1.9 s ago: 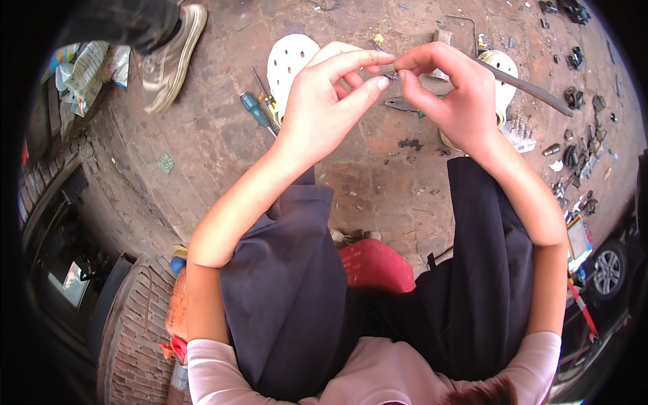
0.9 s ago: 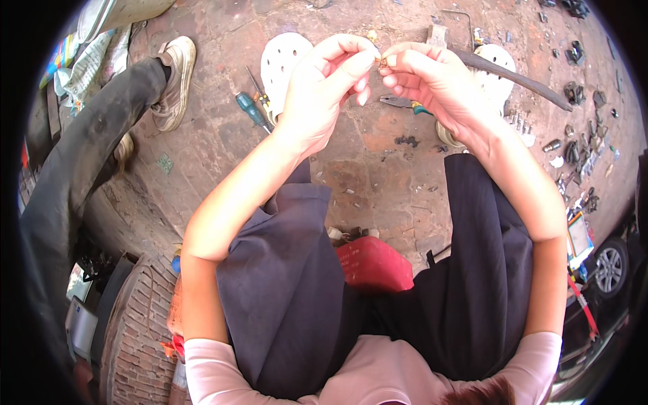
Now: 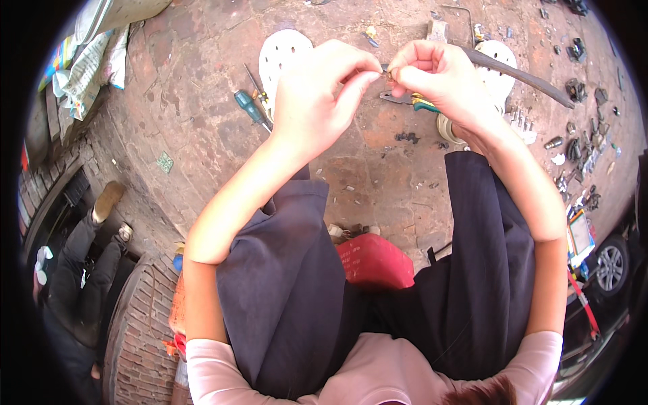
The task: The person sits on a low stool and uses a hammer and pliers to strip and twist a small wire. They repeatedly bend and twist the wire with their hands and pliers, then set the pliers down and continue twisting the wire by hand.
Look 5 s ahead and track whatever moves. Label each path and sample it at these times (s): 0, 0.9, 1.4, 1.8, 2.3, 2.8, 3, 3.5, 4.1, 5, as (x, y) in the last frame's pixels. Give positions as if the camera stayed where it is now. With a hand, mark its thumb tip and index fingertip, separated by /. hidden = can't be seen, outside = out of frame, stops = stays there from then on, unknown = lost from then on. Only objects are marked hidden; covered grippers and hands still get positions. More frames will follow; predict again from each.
small bundle of copper wire: (389, 73) (383, 67) (380, 67) (376, 66) (376, 60) (372, 60) (371, 58) (381, 67) stops
left hand: (373, 76)/(372, 65) (367, 69)/(371, 60) (366, 68)/(366, 62) (368, 65)/(369, 66) (363, 61)/(371, 62) (369, 60)/(373, 63) (368, 59)/(372, 62) (368, 69)/(373, 69) stops
right hand: (394, 72)/(389, 76) (393, 66)/(384, 65) (388, 68)/(382, 65) (385, 66)/(382, 59) (390, 63)/(390, 53) (393, 57)/(394, 48) (397, 59)/(394, 49) (388, 72)/(389, 61) (394, 76)/(385, 63) (389, 72)/(392, 65)

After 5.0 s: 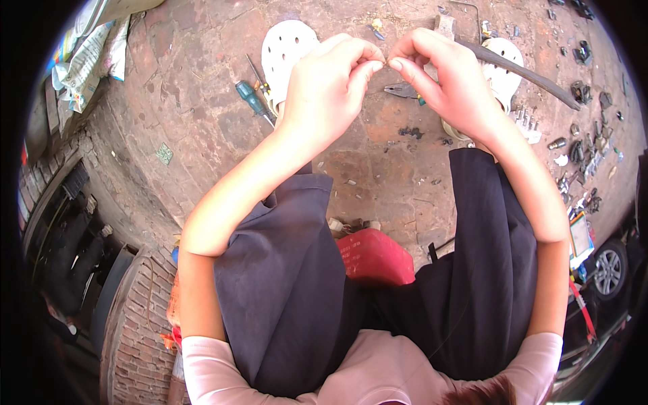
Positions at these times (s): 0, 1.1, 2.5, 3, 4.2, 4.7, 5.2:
small bundle of copper wire: (386, 64) (329, 27) (359, 48) (360, 57) (365, 68) (369, 58) (373, 65)
left hand: (374, 64)/(378, 55) (324, 36)/(331, 36) (349, 51)/(352, 48) (354, 56)/(357, 54) (361, 71)/(364, 70) (364, 66)/(365, 60) (365, 70)/(364, 61)
right hand: (396, 64)/(399, 58) (401, 51)/(402, 45) (371, 57)/(371, 49) (365, 66)/(370, 55) (376, 68)/(372, 58) (376, 58)/(376, 50) (381, 68)/(382, 63)

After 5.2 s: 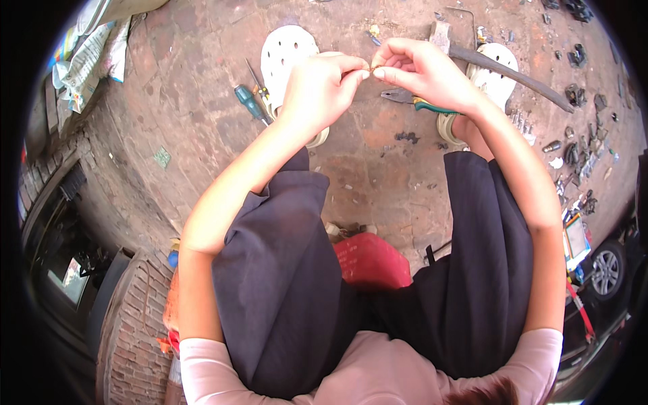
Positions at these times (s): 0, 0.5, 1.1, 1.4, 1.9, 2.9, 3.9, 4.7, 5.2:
small bundle of copper wire: (371, 71) (376, 78) (376, 66) (370, 60) (368, 61) (367, 60) (364, 52) (367, 54) (364, 58)
left hand: (363, 76)/(362, 66) (368, 85)/(368, 74) (366, 74)/(366, 65) (363, 70)/(362, 63) (365, 70)/(369, 64) (363, 67)/(365, 62) (355, 55)/(365, 55) (361, 58)/(368, 58) (364, 67)/(369, 64)
right hand: (379, 74)/(379, 69) (380, 73)/(379, 80) (385, 57)/(374, 68) (379, 66)/(370, 62) (377, 64)/(372, 55) (372, 58)/(367, 57) (373, 52)/(369, 52) (374, 54)/(370, 54) (370, 57)/(366, 53)

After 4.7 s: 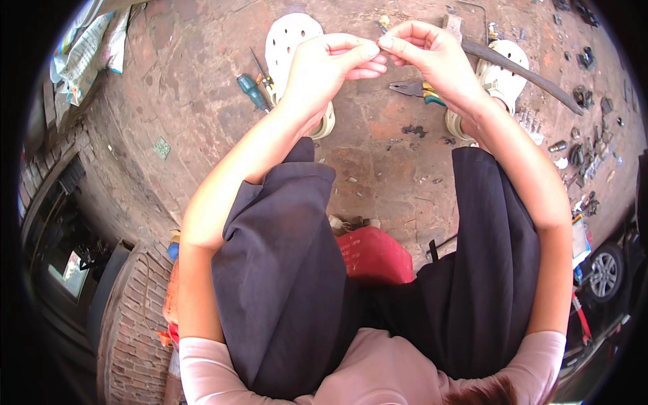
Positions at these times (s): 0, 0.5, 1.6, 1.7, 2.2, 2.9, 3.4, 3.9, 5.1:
small bundle of copper wire: (378, 44) (375, 48) (370, 39) (363, 38) (348, 30) (332, 32) (343, 40) (344, 36) (358, 40)
left hand: (372, 48)/(379, 48) (375, 57)/(379, 54) (366, 47)/(365, 48) (359, 45)/(358, 46) (341, 39)/(342, 42) (321, 36)/(326, 36) (335, 40)/(344, 39) (334, 39)/(346, 40) (360, 52)/(362, 49)
right hand: (386, 44)/(381, 44) (382, 47)/(377, 43) (396, 24)/(386, 24) (393, 26)/(386, 26) (365, 46)/(365, 38) (360, 39)/(361, 34) (349, 40)/(348, 30) (348, 37)/(346, 27) (362, 39)/(358, 35)

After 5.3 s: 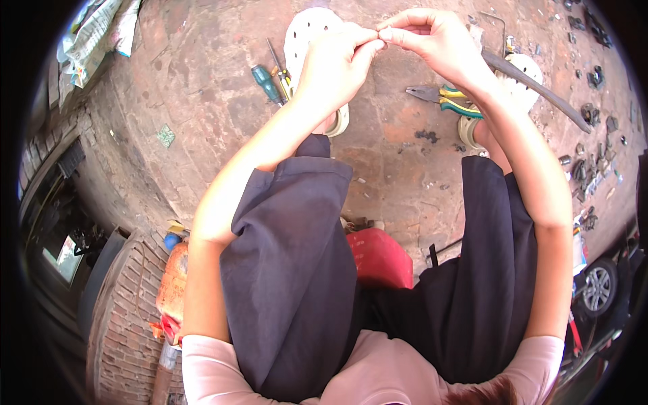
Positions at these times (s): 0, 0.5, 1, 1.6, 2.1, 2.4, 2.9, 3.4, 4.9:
small bundle of copper wire: (380, 35) (347, 18) (332, 17) (336, 20) (360, 37) (362, 30) (337, 25) (331, 14) (382, 40)
left hand: (381, 45)/(381, 37) (349, 28)/(354, 29) (330, 29)/(339, 28) (330, 32)/(338, 33) (353, 38)/(360, 40) (356, 37)/(365, 39) (340, 35)/(346, 37) (328, 27)/(338, 25) (371, 42)/(376, 45)
right hand: (386, 36)/(381, 29) (387, 29)/(383, 21) (364, 44)/(371, 36) (367, 48)/(375, 40) (364, 44)/(372, 40) (368, 35)/(368, 34) (386, 55)/(388, 45) (389, 60)/(388, 52) (394, 52)/(400, 37)

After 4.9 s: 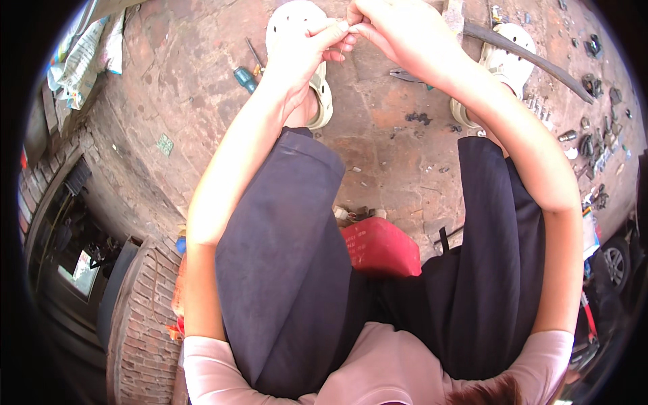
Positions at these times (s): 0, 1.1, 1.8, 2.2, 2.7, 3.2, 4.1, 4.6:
small bundle of copper wire: (349, 24) (346, 31) (335, 31) (253, 6) (92, 210) (484, 387) (457, 381) (444, 377)
left hand: (340, 28)/(347, 31) (341, 34)/(344, 37) (333, 37)/(340, 40) (245, 10)/(261, 7) (95, 240)/(105, 206) (468, 400)/(472, 398) outside/(454, 401) (431, 383)/(446, 376)
right hand: (360, 34)/(364, 19) (358, 35)/(362, 21) (457, 89)/(458, 67) (501, 47)/(500, 42) (407, 398)/(420, 398) (469, 325)/(466, 314) (514, 168)/(511, 172) (514, 179)/(512, 181)

